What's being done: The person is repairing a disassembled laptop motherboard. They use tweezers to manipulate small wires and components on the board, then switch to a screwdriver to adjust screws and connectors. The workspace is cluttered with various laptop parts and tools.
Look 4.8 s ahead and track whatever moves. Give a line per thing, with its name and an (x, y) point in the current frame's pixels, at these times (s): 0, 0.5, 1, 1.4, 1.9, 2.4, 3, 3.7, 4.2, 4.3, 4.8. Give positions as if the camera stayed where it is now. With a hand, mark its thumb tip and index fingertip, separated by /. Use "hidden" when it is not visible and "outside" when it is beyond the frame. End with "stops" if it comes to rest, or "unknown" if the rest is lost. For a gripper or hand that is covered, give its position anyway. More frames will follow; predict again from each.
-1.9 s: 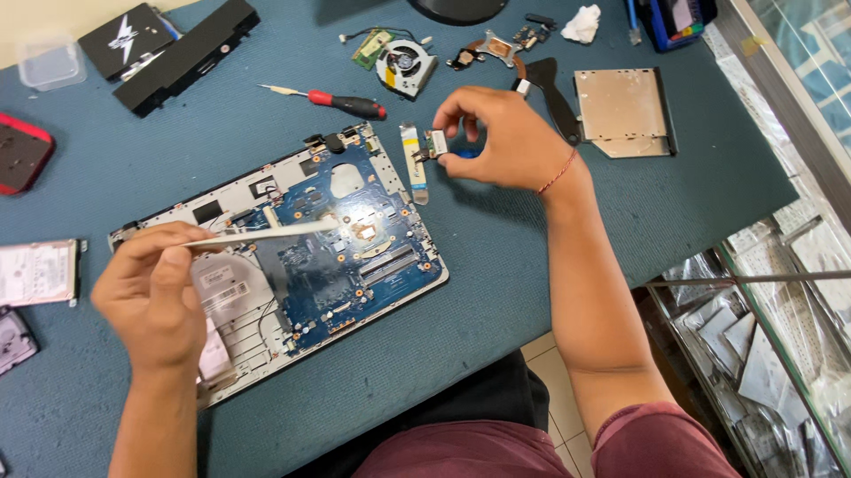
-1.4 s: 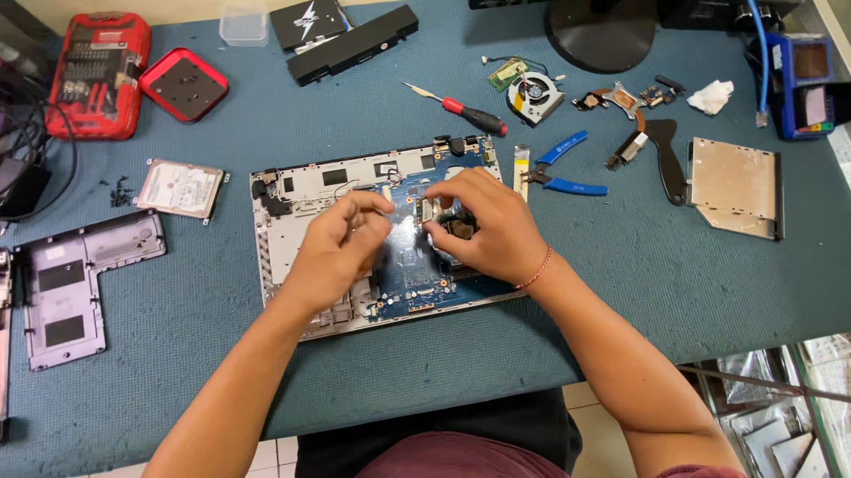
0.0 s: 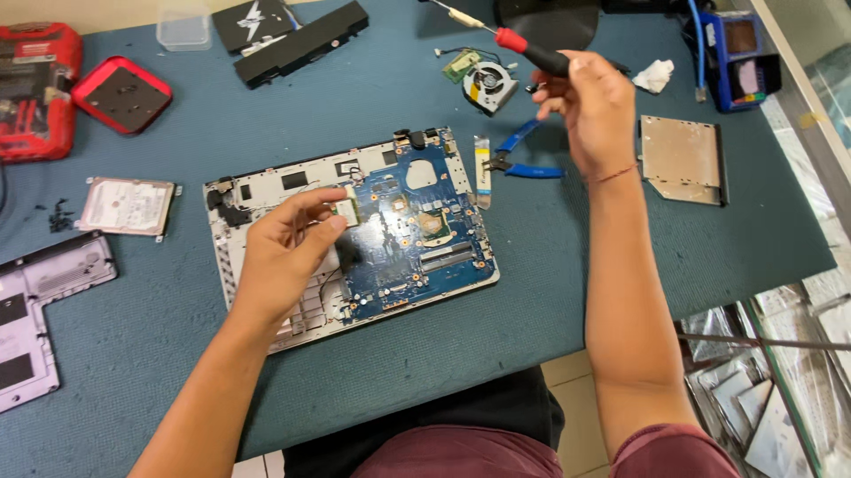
red and black screwdriver: (519, 45) (630, 136) (627, 119) (482, 119) (423, 174) (406, 187) (403, 171) (392, 186) (388, 183) (390, 181) (407, 146)
small wireless card: (346, 211) (316, 198) (315, 200) (336, 200) (313, 195) (312, 196) (307, 206) (307, 206) (286, 186) (281, 182) (307, 211)
left hand: (340, 220)/(343, 195) (306, 207)/(305, 182) (321, 217)/(305, 185) (340, 221)/(318, 185) (320, 214)/(302, 183) (316, 213)/(301, 189) (307, 207)/(310, 202) (310, 209)/(311, 203) (281, 195)/(269, 165) (274, 193)/(269, 164) (301, 202)/(307, 195)
right hand: (573, 63)/(552, 61) (694, 69)/(659, 87) (704, 56)/(667, 75) (539, 94)/(534, 101) (471, 147)/(470, 142) (456, 161)/(459, 160) (454, 156)/(461, 161) (441, 170)/(452, 172) (437, 166)/(450, 168) (440, 164)/(450, 168) (437, 174)/(425, 134)

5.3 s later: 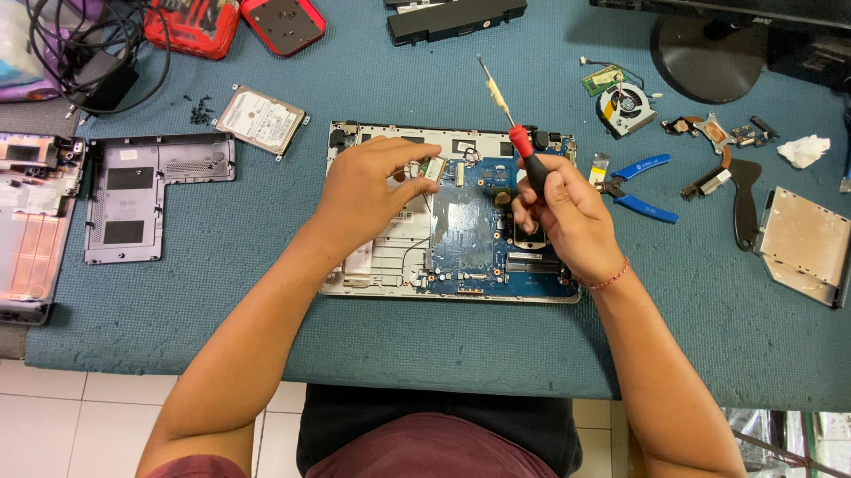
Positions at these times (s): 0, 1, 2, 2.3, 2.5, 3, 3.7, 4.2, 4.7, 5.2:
red and black screwdriver: (520, 138) (540, 132) (549, 130) (549, 131) (549, 131) (548, 131) (540, 133) (523, 140) stops
small wireless card: (433, 170) (452, 171) stops
left hand: (433, 179)/(438, 153) (458, 188)/(453, 160) (455, 188)/(451, 162) (455, 189)/(451, 163) (455, 190)/(450, 165) (439, 183)/(448, 157) (445, 178)/(447, 172) (443, 173)/(449, 176) (444, 177)/(449, 175) (446, 191)/(450, 171)
right hand: (556, 174)/(518, 165) (574, 170)/(538, 160) (583, 168)/(546, 157) (583, 167)/(547, 158) (583, 168)/(547, 158) (582, 168)/(547, 158) (574, 169)/(541, 158) (557, 172)/(525, 161) stops

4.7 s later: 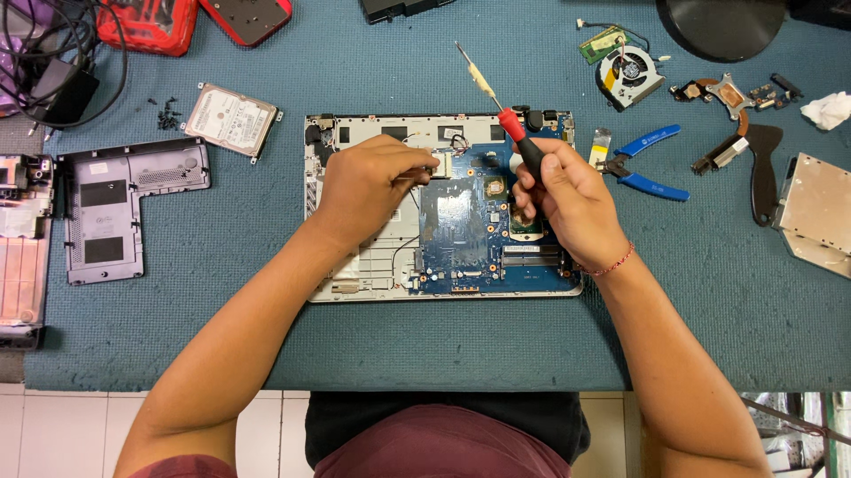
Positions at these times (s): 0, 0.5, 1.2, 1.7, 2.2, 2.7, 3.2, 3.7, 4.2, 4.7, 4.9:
red and black screwdriver: (511, 123) (510, 123) (495, 148) (484, 172) (504, 158) (502, 166) (500, 171) (498, 175) (500, 175) (534, 123) (523, 81)
left hand: (428, 170)/(432, 168) (431, 186)/(433, 164) (418, 155)/(421, 132) (409, 148)/(412, 150) (399, 134)/(402, 140) (402, 132)/(399, 134) (401, 132)/(398, 134) (401, 133)/(398, 135) (409, 144)/(404, 137) (419, 187)/(412, 169) (418, 191)/(411, 169)
right hand: (548, 159)/(515, 146) (548, 158)/(516, 147) (549, 166)/(511, 163) (539, 180)/(502, 185) (559, 163)/(524, 167) (556, 166)/(522, 177) (553, 169)/(518, 191) (549, 169)/(520, 206) (548, 166)/(518, 196) (585, 123)/(577, 89) (559, 42)/(553, 21)

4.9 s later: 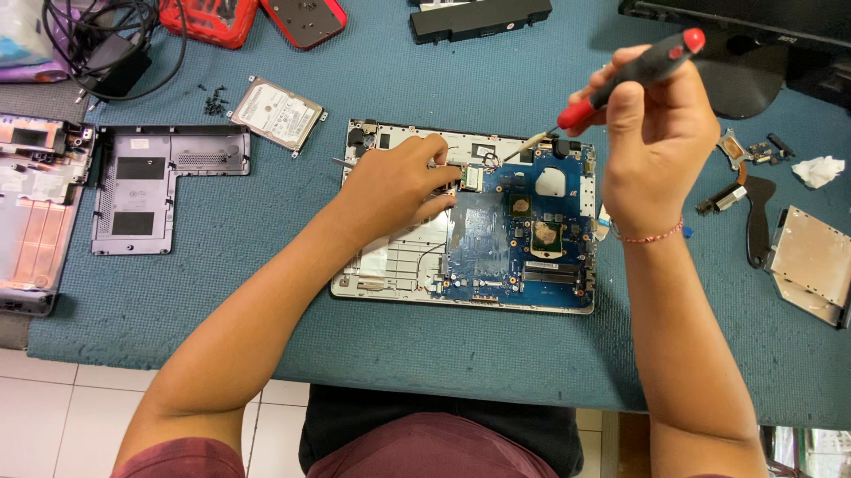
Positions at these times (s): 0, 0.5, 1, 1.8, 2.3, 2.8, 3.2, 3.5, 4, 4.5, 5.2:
red and black screwdriver: (585, 110) (520, 104) (529, 100) (502, 121) (492, 126) (492, 120) (501, 134) (515, 127) (497, 118) (493, 122) (491, 130)
metal tweezers: (342, 161) (343, 165) (351, 178) (346, 164) (345, 165) hidden hidden hidden hidden hidden hidden
left hand: (452, 201)/(449, 179) (455, 205)/(449, 175) (463, 189)/(454, 166) (464, 215)/(460, 170) (467, 218)/(457, 171) (464, 225)/(457, 170) (498, 135)/(489, 86) (534, 123)/(521, 117) (473, 111)/(522, 95) (483, 106)/(525, 82) (488, 105)/(528, 111)
right hand: (626, 81)/(617, 63) (535, 83)/(540, 70) (548, 75)/(552, 60) (508, 104)/(512, 89) (494, 111)/(501, 93) (460, 144)/(499, 107) (467, 138)/(493, 148) (485, 137)/(510, 151) (473, 148)/(496, 149) (480, 145)/(478, 137) (475, 156)/(478, 148)

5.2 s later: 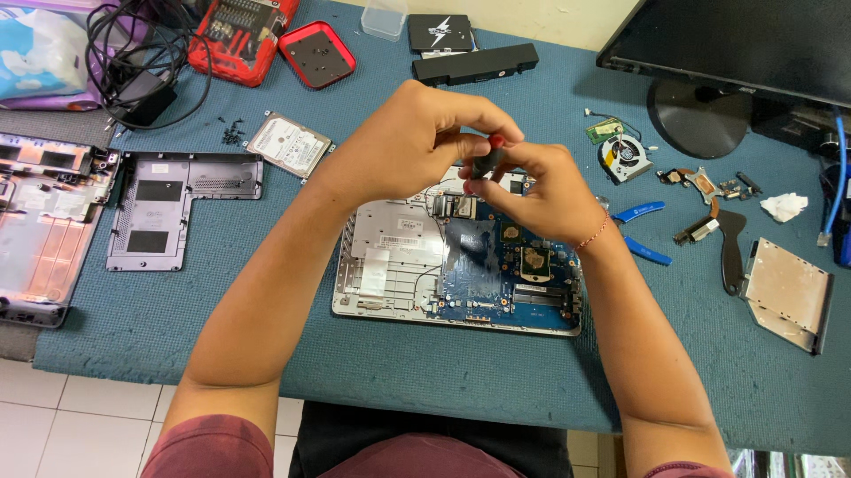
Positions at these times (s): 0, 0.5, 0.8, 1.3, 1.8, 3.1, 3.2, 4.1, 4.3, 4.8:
red and black screwdriver: (484, 163) (479, 174) (483, 174) (510, 150) (547, 140) (468, 181) (468, 181) (531, 132) (563, 104) (561, 110)
metal tweezers: hidden hidden hidden (433, 103) (343, 153) (339, 153) (336, 152) hidden hidden hidden
left hand: (481, 143)/(515, 148) (507, 173)/(513, 164) (473, 151)/(511, 161) (485, 116)/(477, 101) (439, 202)/(444, 177) (425, 191)/(423, 183) (427, 191)/(423, 182) (429, 169)/(450, 153) (432, 159)/(447, 144) (406, 151)/(449, 132)
right hand: (469, 186)/(473, 179) (445, 205)/(463, 132) (465, 196)/(471, 187) (487, 163)/(502, 139) (545, 113)/(549, 123) (465, 219)/(479, 198) (466, 220)/(479, 196) (524, 146)/(524, 146) (541, 110)/(548, 95) (580, 97)/(604, 81)

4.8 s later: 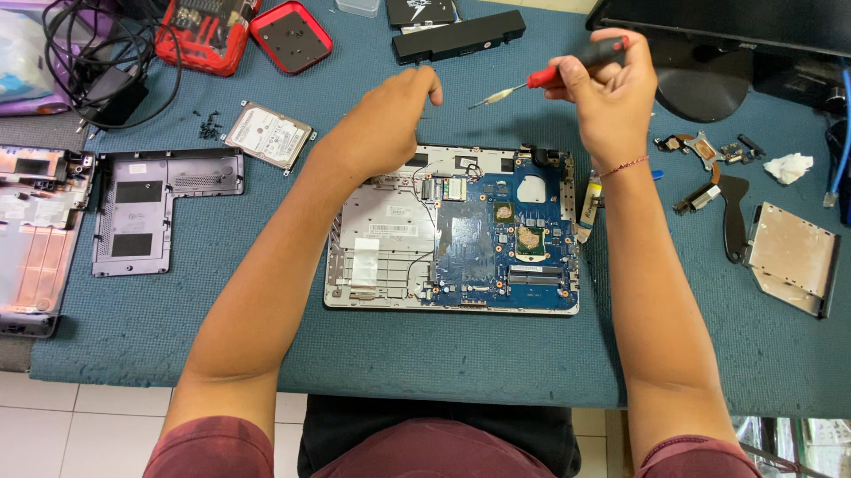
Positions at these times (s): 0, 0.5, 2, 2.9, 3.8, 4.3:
red and black screwdriver: (549, 77) (532, 99) stops
metal tweezers: hidden (431, 85) (511, 142) stops
left hand: (388, 132)/(432, 109) (384, 124)/(431, 82) (424, 163)/(428, 140) (441, 158)/(443, 159) (440, 169)/(435, 176) (439, 165)/(433, 177)
right hand: (568, 61)/(593, 42) (543, 113)/(554, 96) (485, 157)/(503, 170) stops

